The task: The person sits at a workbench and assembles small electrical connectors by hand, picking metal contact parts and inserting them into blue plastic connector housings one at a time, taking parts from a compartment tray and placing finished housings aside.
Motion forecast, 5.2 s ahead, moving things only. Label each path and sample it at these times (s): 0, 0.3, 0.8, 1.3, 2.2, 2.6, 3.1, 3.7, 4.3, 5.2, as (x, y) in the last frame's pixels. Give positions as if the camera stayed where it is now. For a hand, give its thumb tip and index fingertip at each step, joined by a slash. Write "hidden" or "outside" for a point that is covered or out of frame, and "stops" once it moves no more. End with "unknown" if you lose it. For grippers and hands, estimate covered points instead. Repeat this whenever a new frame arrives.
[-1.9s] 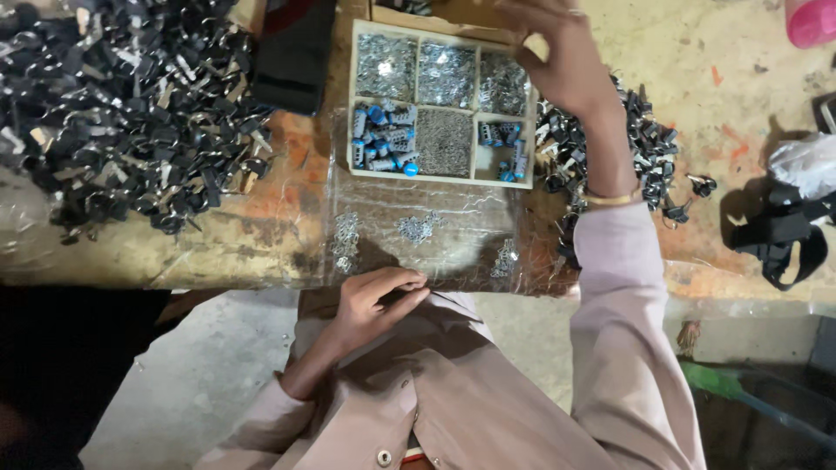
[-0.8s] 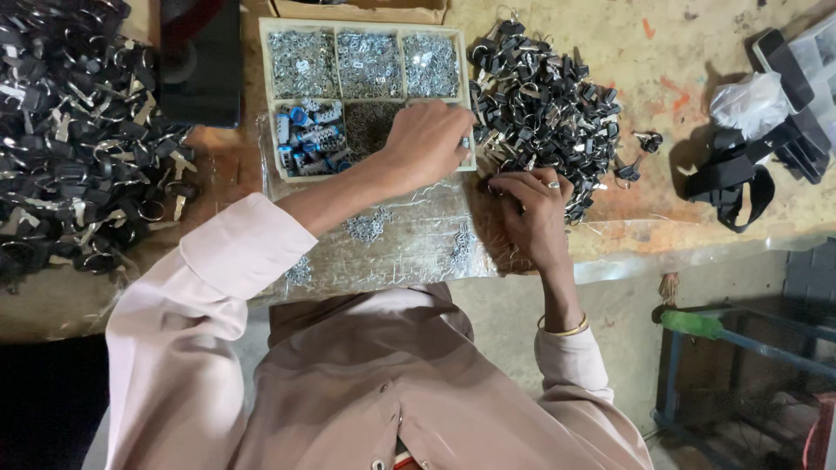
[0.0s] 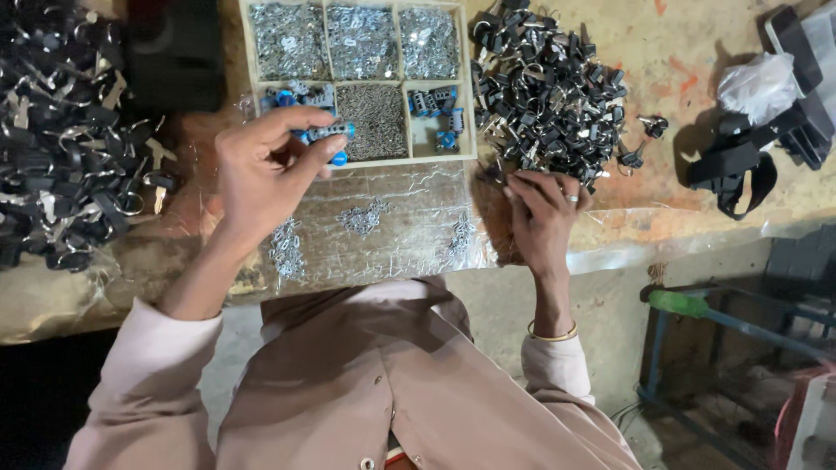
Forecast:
blue-capped slotted cylinder housing: (329, 132) (325, 122) (324, 122) (325, 131) (341, 132) (353, 129) stops
pair of black-headed keys on a ring: hidden hidden (494, 166) (539, 176) (445, 176) hidden hidden hidden hidden hidden
left hand: (338, 141)/(330, 119) (334, 129)/(322, 112) (332, 130)/(318, 113) (337, 136)/(322, 120) (343, 138)/(334, 116) (349, 140)/(343, 119) (354, 139)/(348, 115) (359, 142)/(346, 122) stops
right hand: (511, 191)/(513, 180) (513, 180)/(518, 171) (491, 180)/(496, 155) (530, 171)/(537, 159) (439, 185)/(449, 171) (387, 136)/(390, 120) (388, 108)/(390, 102) (380, 128)/(370, 119) (374, 126)/(364, 120) (376, 128)/(370, 118)

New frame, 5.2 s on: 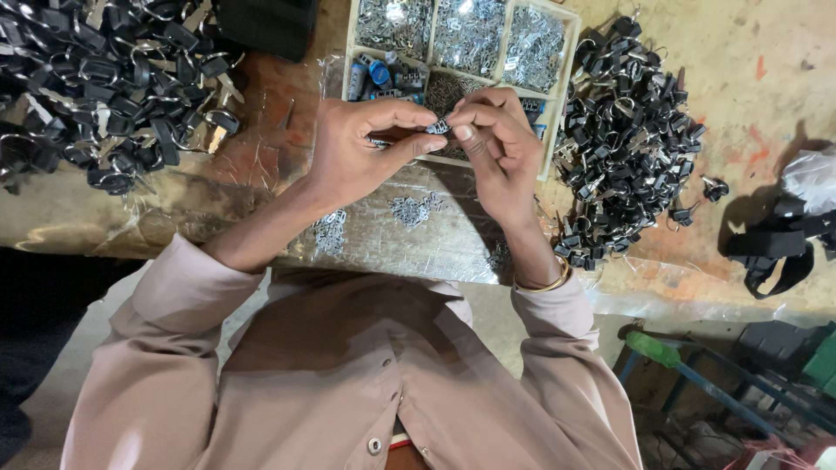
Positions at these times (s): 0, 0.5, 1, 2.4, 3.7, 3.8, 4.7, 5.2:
right hand: (455, 129)/(453, 118) (454, 130)/(460, 115) (453, 132)/(446, 119) (453, 135)/(458, 123) (465, 127)/(470, 111) (459, 132)/(464, 115) (451, 141)/(451, 125) (458, 134)/(460, 118)

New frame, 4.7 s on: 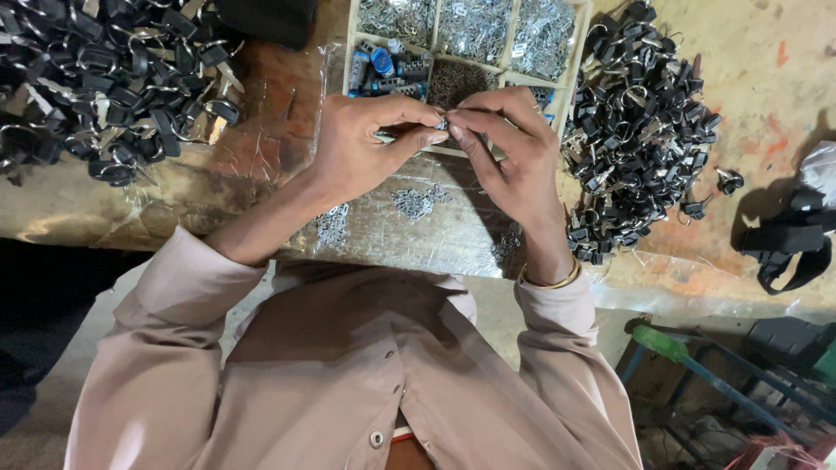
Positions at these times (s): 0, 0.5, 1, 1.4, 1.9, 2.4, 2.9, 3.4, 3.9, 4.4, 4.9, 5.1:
blue-capped slotted cylinder housing: (441, 124) (444, 119) (442, 122) (449, 120) (447, 115) (439, 114) (385, 252) (387, 271) (393, 260) stops
pair of black-headed keys on a ring: hidden hidden hidden hidden (508, 186) (497, 211) (492, 202) stops
left hand: (436, 131)/(435, 115) (435, 132)/(432, 117) (435, 130)/(432, 116) (434, 131)/(432, 118) (434, 127)/(431, 113) (427, 125)/(420, 106) (374, 260)/(364, 248) (379, 281)/(374, 263) (383, 273)/(378, 257) (389, 274)/(385, 260) (384, 270)/(381, 256) (385, 272)/(380, 255)
right hand: (455, 130)/(454, 113) (462, 123)/(464, 106) (457, 124)/(459, 109) (467, 118)/(467, 104) (520, 114)/(527, 87) (497, 218)/(503, 202) (459, 282)/(492, 247) (458, 278)/(491, 250) (433, 282)/(438, 273) (408, 269)/(424, 251) (444, 239)/(459, 214) (431, 270)/(452, 239)

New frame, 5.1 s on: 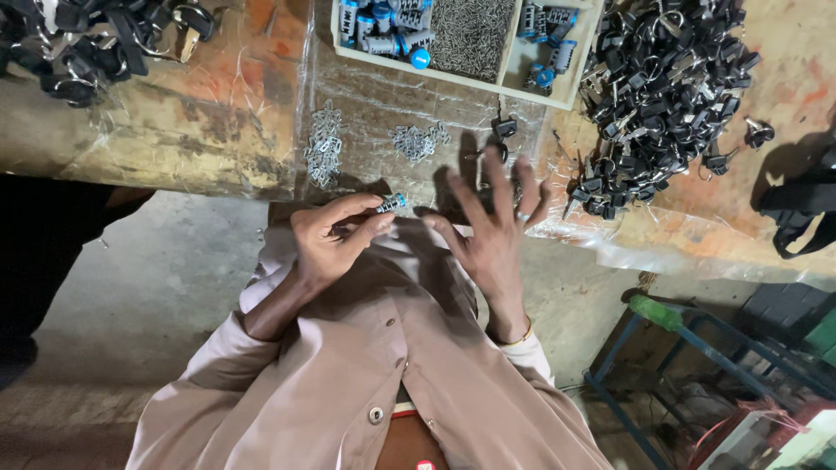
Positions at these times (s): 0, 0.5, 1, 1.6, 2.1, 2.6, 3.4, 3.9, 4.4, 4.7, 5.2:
blue-capped slotted cylinder housing: (392, 204) (396, 206) (397, 205) (409, 217) (405, 211) (407, 211) (401, 209) (399, 204) (404, 208) (402, 208) (344, 195)
left hand: (382, 219)/(376, 200) (389, 220)/(382, 200) (390, 220)/(383, 202) (403, 231)/(396, 214) (398, 226)/(390, 209) (395, 224)/(394, 205) (391, 223)/(386, 205) (390, 218)/(385, 200) (396, 223)/(390, 205) (393, 223)/(388, 207) (340, 211)/(323, 193)
right hand: (431, 217)/(455, 184) (440, 224)/(447, 213) (426, 216)/(429, 209) (421, 228)/(424, 212) (447, 236)/(448, 228) (417, 220)/(441, 193) (452, 229)/(468, 206) (428, 225)/(427, 216) (419, 219)/(436, 199) (412, 223)/(413, 210) (354, 180)/(367, 144)

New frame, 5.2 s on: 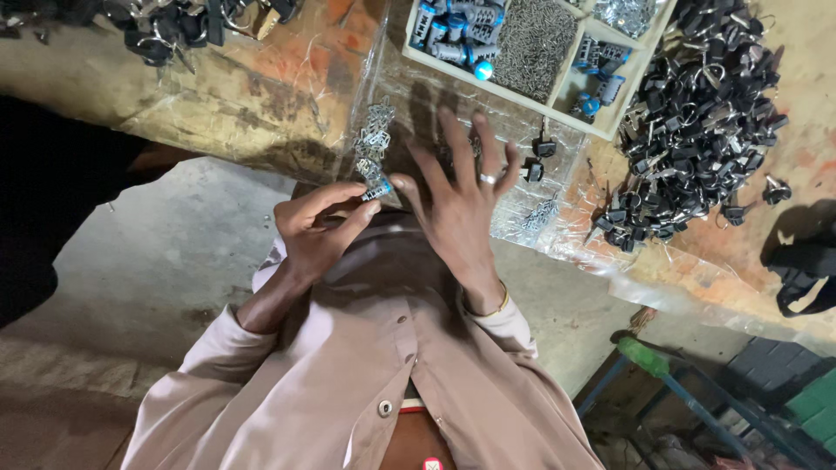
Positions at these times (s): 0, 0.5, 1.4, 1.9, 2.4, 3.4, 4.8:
blue-capped slotted cylinder housing: (378, 191) (420, 203) (427, 206) (424, 204) (424, 202) (429, 205) (430, 210)
pair of black-headed keys on a ring: (538, 158) (538, 158) (538, 158) (538, 158) (538, 158) (538, 158) (489, 220)
left hand: (371, 206)/(359, 186) (409, 216)/(405, 197) (416, 221)/(414, 202) (413, 217)/(410, 198) (413, 216)/(412, 198) (410, 222)/(416, 207) (424, 212)/(432, 198)
right hand: (391, 178)/(410, 145) (451, 225)/(457, 216) (450, 208)/(457, 184) (445, 231)/(462, 212) (458, 234)/(455, 222) (429, 224)/(448, 197) (474, 222)/(485, 207)

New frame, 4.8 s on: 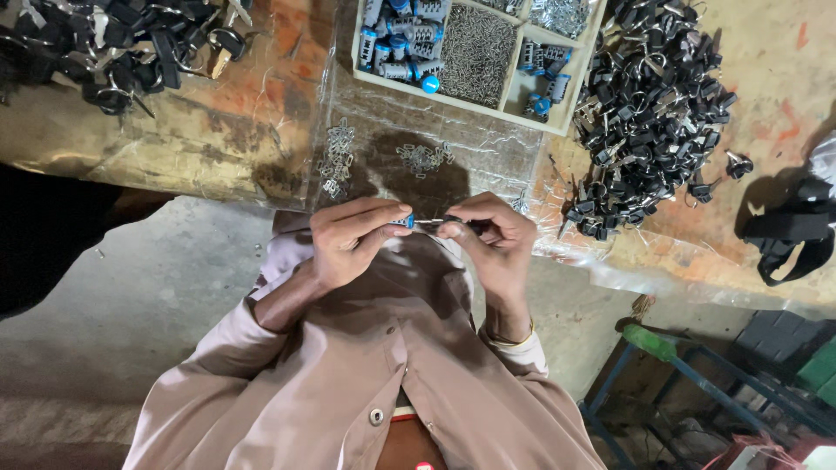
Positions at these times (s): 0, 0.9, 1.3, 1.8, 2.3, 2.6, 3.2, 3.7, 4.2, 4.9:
pair of black-headed keys on a ring: hidden hidden hidden hidden (548, 169) (509, 158) (511, 155) (511, 155) (511, 155) hidden
blue-capped slotted cylinder housing: hidden hidden hidden hidden hidden hidden (519, 50) (448, 46) (462, 48) (457, 62)
left hand: (397, 223)/(402, 208) (414, 225)/(410, 216) (420, 236)/(425, 224) (491, 124)/(498, 115) (515, 59)/(523, 61) (520, 67)/(530, 66) (537, 67)/(520, 39) (440, 62)/(448, 34) (456, 64)/(460, 34) (456, 78)/(451, 53)
right hand: (448, 227)/(455, 211) outside (609, 117)/(616, 105) (594, 133)/(597, 121) (568, 168)/(568, 146) (516, 171)/(526, 154) (519, 108)/(528, 90) (488, 69)/(490, 54) (482, 61)/(487, 46) (474, 67)/(473, 49)

